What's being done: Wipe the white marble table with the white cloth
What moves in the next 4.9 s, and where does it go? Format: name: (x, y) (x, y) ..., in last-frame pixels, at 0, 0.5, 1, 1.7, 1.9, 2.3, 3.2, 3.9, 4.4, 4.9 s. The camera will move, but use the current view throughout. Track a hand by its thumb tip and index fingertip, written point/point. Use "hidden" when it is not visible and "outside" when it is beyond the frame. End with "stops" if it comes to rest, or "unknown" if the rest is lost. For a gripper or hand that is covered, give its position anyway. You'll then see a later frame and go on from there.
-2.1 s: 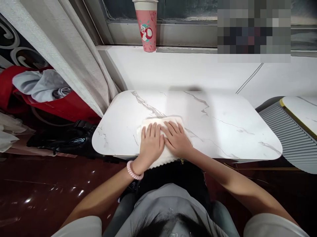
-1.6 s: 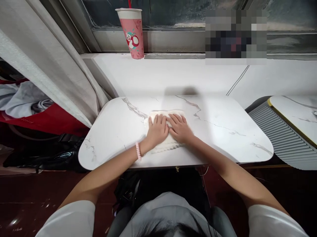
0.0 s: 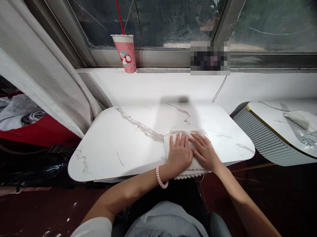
white cloth: (188, 153) (182, 126) (183, 112) (193, 134) (201, 145) (215, 143) (207, 113) (214, 127) (193, 145) (181, 126)
left hand: (190, 148)/(188, 137) (182, 120)/(182, 115) (182, 107)/(182, 104) (195, 128)/(192, 120) (202, 140)/(197, 130) (219, 137)/(213, 127) (207, 107)/(205, 103) (214, 123)/(212, 118) (195, 139)/(191, 130) (181, 121)/(180, 115)
right hand: (192, 149)/(186, 138) (185, 121)/(181, 116) (185, 108)/(181, 104) (196, 128)/(191, 121) (204, 140)/(197, 130) (220, 136)/(213, 130) (209, 107)/(205, 104) (216, 124)/(212, 118) (196, 138)/(191, 131) (184, 121)/(180, 116)

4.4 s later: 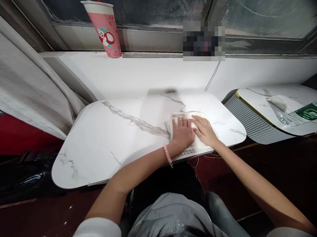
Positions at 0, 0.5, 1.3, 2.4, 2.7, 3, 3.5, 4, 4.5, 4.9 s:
white cloth: (190, 134) (177, 117) (159, 106) (133, 127) (133, 110) (126, 106) (108, 121) (105, 155) (115, 120) (130, 114)
left hand: (192, 128)/(188, 120) (177, 111)/(175, 106) (157, 102)/(157, 97) (130, 121)/(131, 113) (128, 104)/(131, 99) (121, 100)/(124, 96) (103, 117)/(106, 110) (99, 152)/(100, 139) (110, 116)/(111, 109) (126, 109)/(127, 102)
right hand: (193, 128)/(188, 121) (180, 111)/(175, 107) (161, 101)/(156, 98) (133, 123)/(132, 115) (133, 106)/(132, 100) (125, 102)/(125, 97) (107, 119)/(107, 110) (103, 156)/(101, 141) (115, 116)/(112, 110) (131, 110)/(128, 105)

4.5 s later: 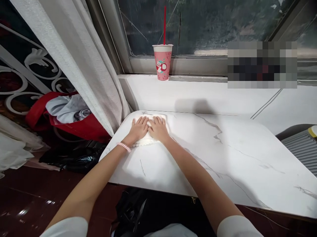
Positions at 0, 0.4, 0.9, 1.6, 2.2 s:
white cloth: (149, 130) (162, 127) (173, 160) (186, 140) (186, 122)
left hand: (147, 125)/(148, 119) (160, 122)/(162, 116) (171, 154)/(172, 141) (186, 134)/(187, 126) (187, 117)/(187, 112)
right hand: (150, 127)/(149, 121) (164, 124)/(162, 118) (175, 157)/(172, 145) (190, 136)/(187, 128) (190, 119)/(187, 114)

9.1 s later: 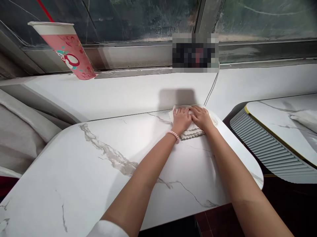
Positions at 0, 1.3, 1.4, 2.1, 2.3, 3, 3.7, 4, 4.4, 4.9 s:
white cloth: (193, 122) (166, 187) (160, 185) (145, 135) (143, 127) (126, 142) (80, 200) (93, 154) (89, 142) (65, 160)
left hand: (189, 113)/(190, 110) (162, 176)/(164, 160) (155, 173)/(158, 157) (140, 126)/(144, 120) (138, 117)/(141, 114) (119, 133)/(123, 126) (71, 185)/(86, 166) (84, 146)/(94, 138) (81, 133)/(89, 127) (57, 152)/(68, 141)
right hand: (192, 114)/(188, 109) (166, 177)/(165, 160) (159, 175)/(159, 158) (143, 130)/(145, 122) (141, 121)/(142, 116) (124, 136)/(124, 128) (75, 193)/(82, 169) (87, 151)/(94, 138) (85, 136)/(89, 126) (60, 156)/(67, 141)

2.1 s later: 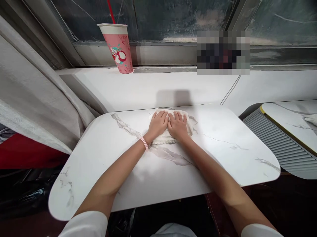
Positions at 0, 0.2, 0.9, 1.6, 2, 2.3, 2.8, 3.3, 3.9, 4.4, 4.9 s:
white cloth: (169, 126) (166, 119) (153, 130) (124, 173) (126, 139) (119, 128) (103, 141) (101, 188) (132, 128) (147, 128) (150, 174)
left hand: (167, 117)/(168, 113) (163, 110)/(165, 107) (149, 122)/(150, 117) (119, 159)/(125, 147) (121, 131)/(126, 125) (115, 120)/(119, 116) (98, 134)/(104, 126) (96, 180)/(100, 162) (128, 122)/(131, 117) (144, 122)/(146, 117) (147, 167)/(147, 151)
right hand: (169, 121)/(169, 115) (166, 114)/(165, 109) (153, 125)/(152, 118) (122, 167)/(123, 149) (123, 135)/(127, 125) (118, 123)/(120, 115) (101, 137)/(104, 126) (99, 183)/(99, 164) (130, 125)/(129, 118) (147, 125)/(146, 118) (150, 171)/(146, 155)

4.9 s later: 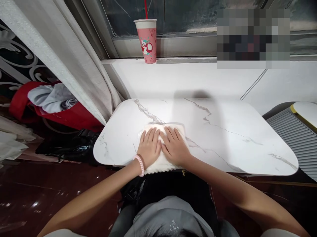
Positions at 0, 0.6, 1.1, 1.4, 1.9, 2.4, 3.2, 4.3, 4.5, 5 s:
white cloth: (162, 147) (178, 118) (183, 109) (185, 116) (205, 143) (206, 118) (225, 116) (223, 144) (206, 138) (191, 114)
left hand: (160, 141)/(161, 130) (177, 111)/(178, 106) (181, 102)/(182, 99) (184, 110)/(184, 105) (207, 135)/(203, 125) (205, 109)/(206, 105) (223, 109)/(221, 104) (222, 136)/(221, 127) (206, 129)/(205, 121) (189, 107)/(188, 102)
right hand: (162, 144)/(160, 132) (180, 113)/(178, 107) (184, 105)/(182, 99) (187, 112)/(184, 106) (209, 138)/(204, 127) (208, 108)/(205, 105) (226, 108)/(221, 105) (226, 134)/(220, 128) (210, 127)/(205, 123) (193, 106)/(190, 104)

